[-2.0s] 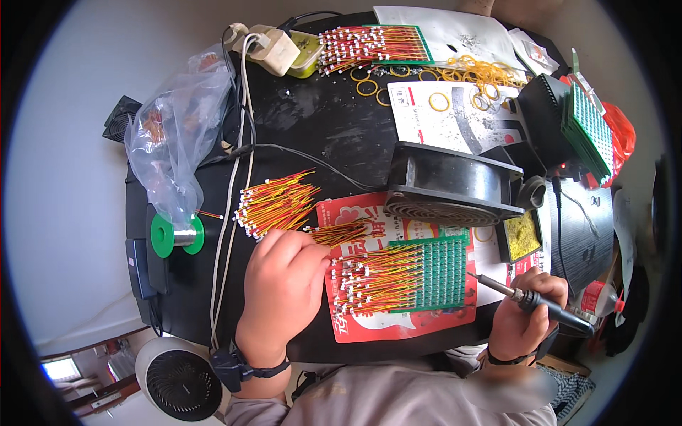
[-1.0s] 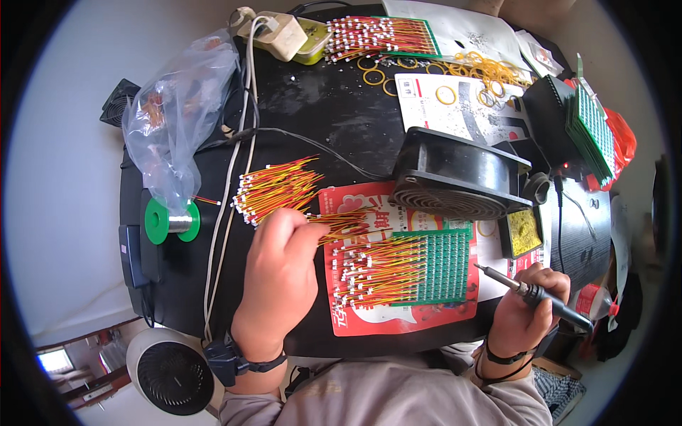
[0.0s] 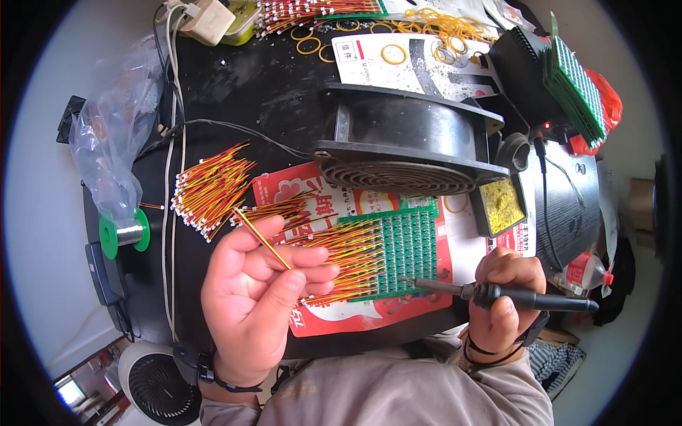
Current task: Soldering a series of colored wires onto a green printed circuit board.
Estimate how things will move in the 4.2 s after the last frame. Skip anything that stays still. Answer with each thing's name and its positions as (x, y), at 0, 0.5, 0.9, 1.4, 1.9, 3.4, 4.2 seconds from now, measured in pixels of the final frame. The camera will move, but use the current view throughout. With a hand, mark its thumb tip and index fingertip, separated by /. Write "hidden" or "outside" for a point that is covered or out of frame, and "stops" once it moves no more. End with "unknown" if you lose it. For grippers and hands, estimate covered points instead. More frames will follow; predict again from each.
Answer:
black-handled soldering iron: (490, 295) (491, 300) (498, 290) (505, 280) (506, 281) (474, 308) (470, 295)
red-yellow wire with white connector: (266, 244) (314, 275) (322, 278) (333, 283) (342, 286) (363, 281) (366, 276)
left hand: (294, 267)/(276, 220) (319, 284)/(324, 266) (327, 287)/(329, 267) (334, 295)/(338, 285) (343, 293)/(341, 287) (356, 295)/(370, 284) (357, 294)/(371, 280)
right hand: (499, 304)/(496, 278) (505, 304)/(496, 281) (515, 292)/(501, 270) (535, 280)/(508, 258) (533, 284)/(513, 259) (468, 309)/(480, 288) (449, 303)/(473, 276)

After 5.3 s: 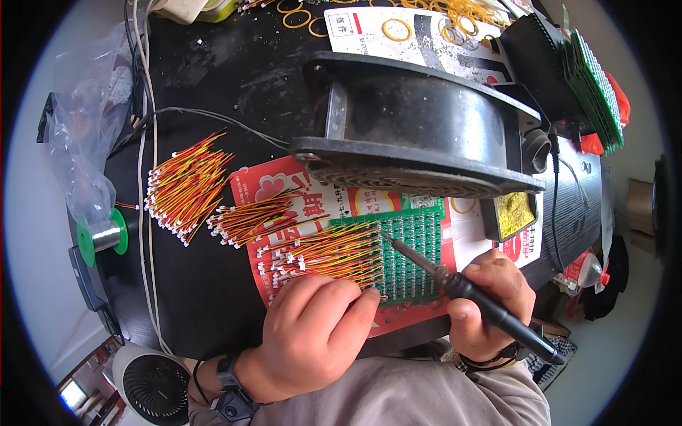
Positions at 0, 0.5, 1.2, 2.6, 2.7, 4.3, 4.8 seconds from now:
black-handled soldering iron: (465, 291) (462, 294) (467, 302) (467, 312) stops
left hand: (351, 308)/(369, 293) (351, 309)/(369, 294) (346, 308)/(364, 295) (332, 305)/(343, 293) (331, 305)/(344, 291) (356, 301)/(366, 290) (356, 301)/(366, 290)
right hand: (432, 310)/(466, 269) (436, 308)/(465, 275) (446, 309)/(469, 281) (449, 316)/(469, 294) (449, 316)/(469, 294) (451, 322)/(472, 299) unknown

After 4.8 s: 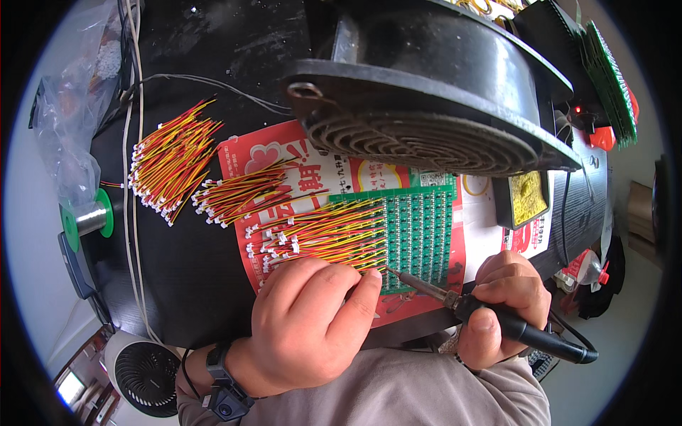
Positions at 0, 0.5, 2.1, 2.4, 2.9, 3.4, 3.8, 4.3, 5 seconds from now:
black-handled soldering iron: (475, 310) (474, 310) (475, 313) (475, 313) (488, 316) (479, 314) (474, 313) (475, 314) (492, 315)
red-yellow wire with white connector: (362, 271) (361, 271) (362, 275) (362, 276) (362, 277) (362, 275) (359, 276) (361, 276) (340, 287)
left hand: (355, 289)/(367, 277) (354, 289)/(368, 276) (354, 293)/(365, 285) (354, 294)/(365, 285) (355, 293)/(368, 284) (352, 294)/(367, 282) (349, 296)/(365, 281) (352, 296)/(366, 284) (271, 261)/(281, 242)

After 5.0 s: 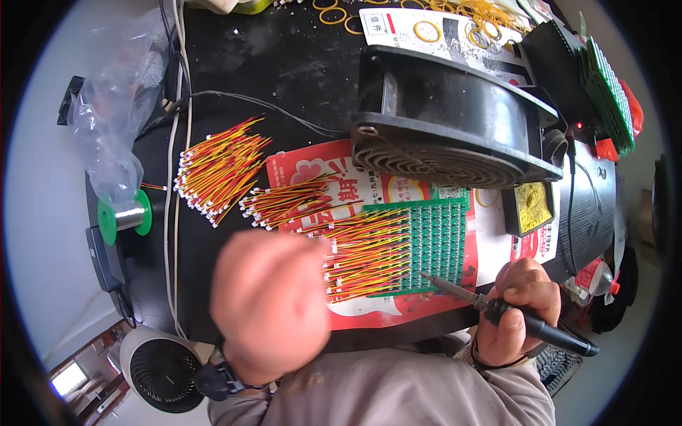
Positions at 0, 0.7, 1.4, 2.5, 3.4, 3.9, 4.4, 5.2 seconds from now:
black-handled soldering iron: (501, 312) (500, 311) (501, 309) (494, 308) (490, 318) stops
red-yellow wire with white connector: hidden hidden (293, 213) (383, 308) (386, 284) (385, 280) (385, 280) (386, 288)
left hand: (308, 260)/(319, 242) (280, 224)/(283, 212) (282, 223)/(279, 220) (362, 294)/(380, 290) (380, 296)/(392, 287) (377, 294)/(390, 285) (378, 294)/(391, 285) (375, 302)/(391, 292)
right hand: (496, 320)/(510, 295) (495, 313)/(506, 292) (493, 308)/(504, 288) (455, 329)/(497, 289) (475, 313)/(497, 300) (468, 311)/(491, 300) (466, 310)/(489, 299) (473, 315)/(496, 302)

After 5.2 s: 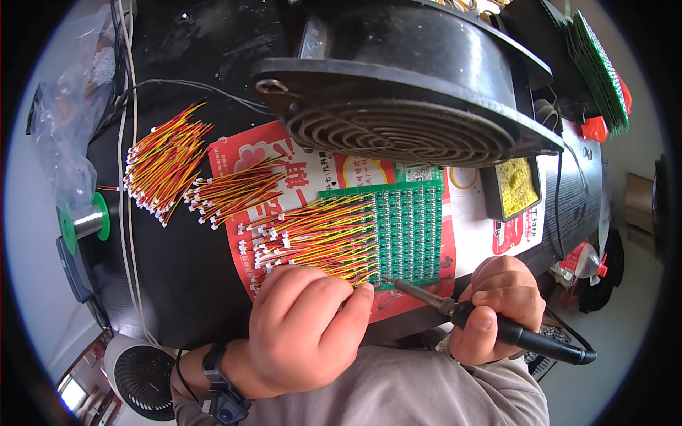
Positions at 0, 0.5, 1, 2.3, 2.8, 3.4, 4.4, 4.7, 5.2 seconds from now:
black-handled soldering iron: (471, 316) (468, 316) (465, 315) hidden (466, 316) (484, 317) (486, 315) (485, 317) (478, 314)
red-yellow wire with white connector: (355, 284) (355, 282) (355, 280) (354, 279) (353, 278) (360, 271) (331, 281) hidden hidden
red-yellow wire with white connector: hidden hidden hidden hidden hidden hidden (232, 214) (210, 208) (329, 312)

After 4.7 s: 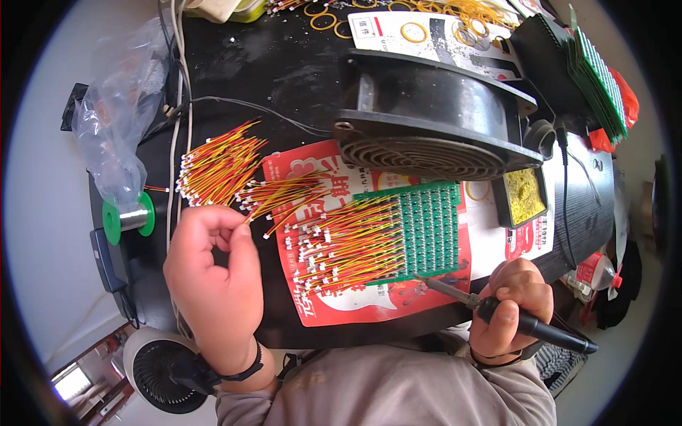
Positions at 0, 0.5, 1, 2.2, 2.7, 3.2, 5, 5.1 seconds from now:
black-handled soldering iron: (494, 312) (488, 309) (489, 309) (480, 310) (477, 308) (486, 312) stops
red-yellow wire with white connector: (259, 212) (360, 302) (392, 303) (381, 274) stops
left hand: (237, 231)/(234, 225) (363, 297)/(363, 292) (376, 301)/(394, 292) (374, 291)/(387, 279) (374, 291)/(386, 278) (374, 289)/(387, 277) (377, 291)/(385, 285) (377, 291)/(385, 285)
right hand: (490, 304)/(500, 293) (477, 300)/(492, 291) (478, 297)/(494, 291) (465, 304)/(486, 292) (462, 302)/(483, 290) (472, 305)/(493, 293) stops

